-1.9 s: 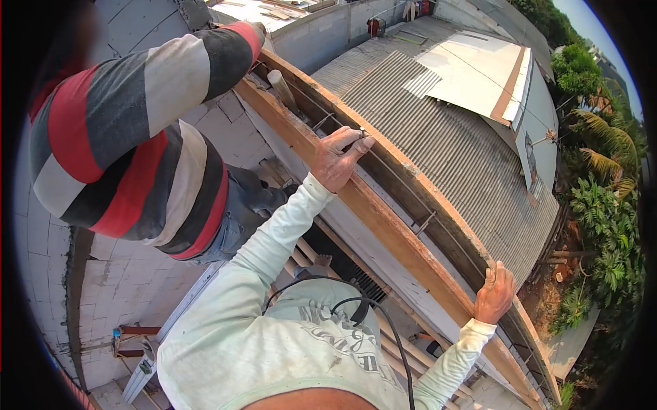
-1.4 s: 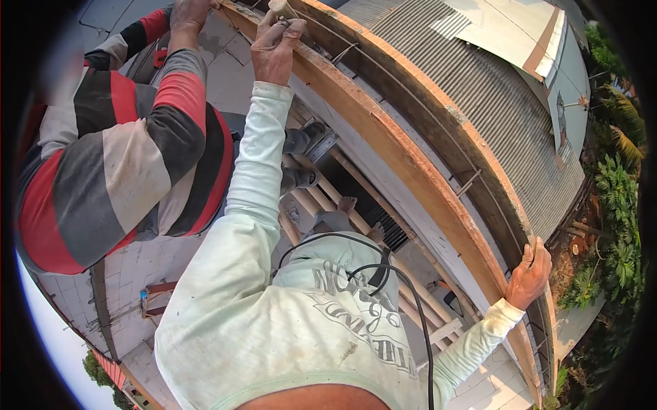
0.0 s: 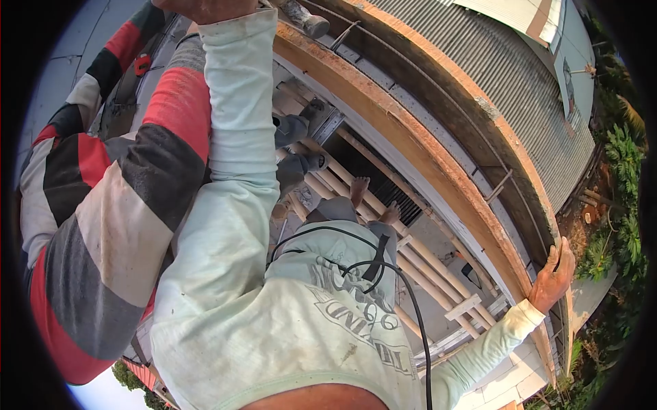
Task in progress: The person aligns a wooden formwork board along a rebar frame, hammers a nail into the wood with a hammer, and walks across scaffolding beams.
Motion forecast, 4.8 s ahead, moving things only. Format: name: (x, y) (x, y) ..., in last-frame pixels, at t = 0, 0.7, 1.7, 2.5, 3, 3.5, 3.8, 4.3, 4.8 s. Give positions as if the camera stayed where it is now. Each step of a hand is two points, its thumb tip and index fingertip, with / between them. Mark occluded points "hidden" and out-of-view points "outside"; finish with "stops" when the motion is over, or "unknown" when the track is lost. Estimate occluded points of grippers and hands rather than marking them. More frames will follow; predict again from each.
claw hammer with wooden handle: (300, 15) hidden (495, 249) (437, 223) (520, 167) (495, 160) (492, 137) (494, 130) (499, 143)
steel nail: hidden hidden hidden hidden (388, 299) (274, 299) (260, 382) (290, 401) (164, 384)
right hand: (556, 245)/(565, 235) (575, 254)/(584, 239) (492, 237)/(466, 202) (488, 177)/(468, 144) (507, 133)/(486, 110) (452, 167)/(460, 131) (468, 131)/(459, 118) (454, 143)/(448, 137) (459, 155)/(464, 133)

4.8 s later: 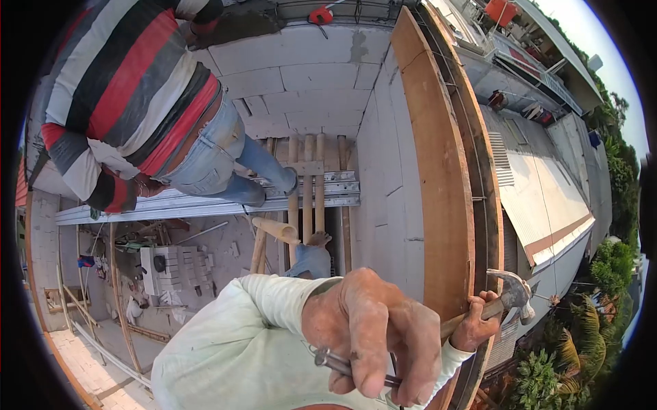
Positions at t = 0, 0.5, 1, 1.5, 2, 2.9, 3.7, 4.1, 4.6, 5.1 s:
claw hammer with wooden handle: (495, 305) (504, 303) (476, 295) (471, 289) (465, 289) (455, 278) (454, 290) stops
steel nail: (354, 370) (455, 202) (401, 210) (379, 176) (475, 98) hidden (477, 123) (478, 120) (473, 117) (504, 99)
left hand: (331, 387)/(370, 389) (434, 215)/(453, 203) (400, 220)/(399, 218) (383, 178)/(381, 182) (478, 101)/(476, 95) (476, 121)/(472, 122) (476, 127)/(471, 126) (477, 125)/(472, 122) (473, 120)/(472, 118) (501, 105)/(497, 103)
right hand: (478, 300)/(486, 291) (473, 302)/(486, 295) (460, 292)/(478, 286) (457, 287)/(471, 288) (454, 288)/(469, 281) (448, 290)/(467, 289) (454, 286)/(479, 285) (460, 281)/(479, 283) (461, 287)/(477, 283) (460, 290)/(474, 290)

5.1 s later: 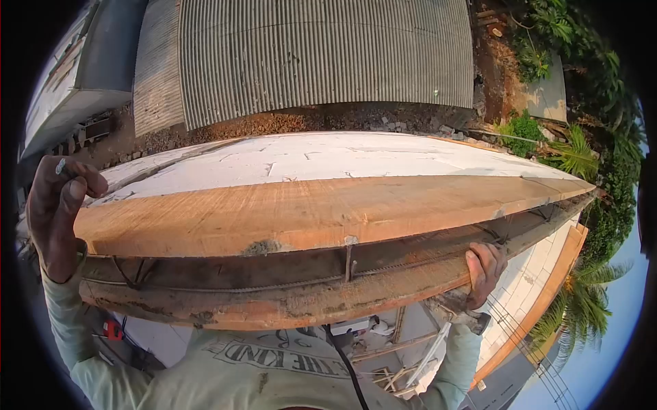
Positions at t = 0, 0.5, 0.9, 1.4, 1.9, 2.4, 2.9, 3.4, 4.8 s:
claw hammer with wooden handle: (459, 307) (458, 311) (453, 307) (457, 311) (456, 311) (454, 310) (454, 312) (456, 313) (539, 162)
steel nail: (62, 169) (121, 88) (151, 77) (207, 284) (376, 336) (396, 225) (402, 151) (403, 109) (376, 151)
steel nail: hidden hidden hidden (215, 294) (384, 342) hidden hidden hidden hidden
left hand: (78, 178)/(80, 173) (125, 98)/(127, 99) (147, 95)/(148, 89) (199, 283)/(210, 255) (338, 306)/(389, 305) (392, 310)/(449, 321) (388, 308)/(430, 312) (398, 128)/(398, 131) (377, 161)/(373, 170)
right hand: (460, 267)/(471, 250) (460, 264)/(470, 253) (444, 282)/(471, 248) (462, 265)/(471, 253) (462, 267)/(470, 253) (462, 268)/(469, 254) (461, 268)/(468, 254) (463, 265)/(469, 255) (517, 188)/(531, 159)

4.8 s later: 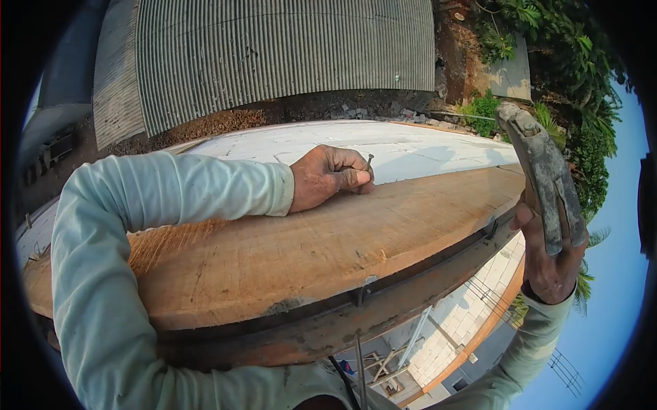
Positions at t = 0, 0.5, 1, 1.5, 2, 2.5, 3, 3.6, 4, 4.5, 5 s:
claw hammer with wooden handle: (542, 184) (446, 115) (442, 103) (458, 100) (467, 105) (459, 89) (454, 102) (442, 113) (446, 111) (466, 81) (386, 148)
steel nail: (369, 164) (368, 164) (369, 169) (369, 173) (361, 175) (365, 175) (366, 178) (363, 182) (362, 183) (360, 190) (360, 190)
left hand: (371, 176)/(366, 184) (368, 176)/(365, 184) (367, 181)/(364, 189) (367, 183)/(365, 190) (363, 191)/(365, 191) (366, 190)/(370, 187) (364, 191)/(370, 188) (341, 189)/(368, 189) (341, 190)/(369, 187) (324, 182)/(347, 165) (326, 184)/(345, 169)
right hand: (521, 210)/(533, 180) (444, 131)/(448, 118) (431, 127)/(442, 111) (443, 133)/(446, 113) (445, 139)/(455, 126) (434, 131)/(441, 110) (431, 139)/(440, 119) (424, 152)/(439, 127) (428, 147)/(438, 125) (425, 142)/(433, 120) (391, 168)/(409, 145)

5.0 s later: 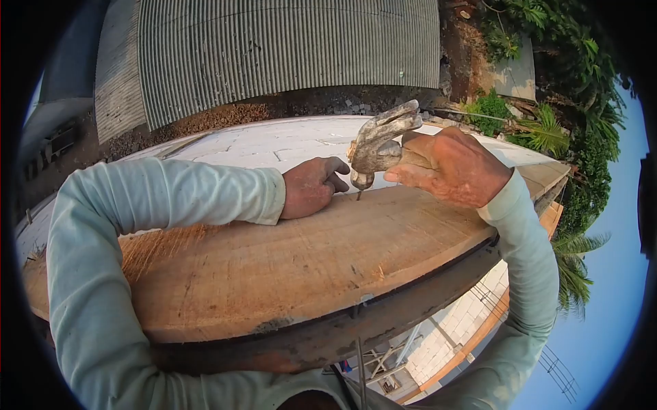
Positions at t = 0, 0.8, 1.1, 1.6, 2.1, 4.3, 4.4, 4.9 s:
claw hammer with wooden handle: (388, 152) (408, 126) (396, 130) (386, 153) (572, 272) (327, 293) (329, 294) (327, 287)
left hand: (325, 187)/(345, 171) (323, 189)/(345, 173) (323, 188)/(345, 172) (324, 187)/(347, 177) (401, 196)/(385, 160) (393, 210)/(423, 137) (395, 205)/(424, 142) (392, 214)/(436, 171)
right hand: (393, 174)/(413, 148) (405, 161)/(419, 134) (391, 170)/(417, 153) (395, 178)/(415, 159) (558, 284)/(553, 271) (323, 295)/(321, 295) (325, 297)/(325, 294) (320, 292)/(321, 290)

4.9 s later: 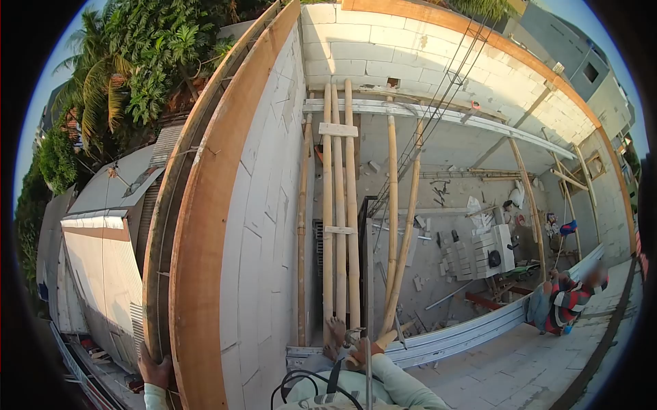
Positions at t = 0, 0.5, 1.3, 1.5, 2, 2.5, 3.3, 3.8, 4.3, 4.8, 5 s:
claw hammer with wooden handle: (354, 339) (356, 339) (374, 335) (380, 341) (394, 356) (395, 370) (396, 390) (393, 399) (391, 407) (409, 409) (423, 409)
left hand: (165, 356)/(145, 339) (165, 355)/(145, 338) (168, 353)/(147, 337) (167, 352)/(147, 336) (167, 349)/(148, 333) (166, 346)/(151, 329) (157, 327)/(139, 308) (160, 333)/(141, 315) (156, 330)/(140, 317) (153, 330)/(142, 319) (149, 326)/(137, 312)
right hand: (349, 351)/(361, 342) (352, 348)/(362, 341) (369, 342)/(379, 338) (373, 349)/(384, 345) (388, 363)/(399, 359) (390, 376)/(400, 374) (392, 394)/(398, 394) (387, 403)/(392, 403) outside outside outside

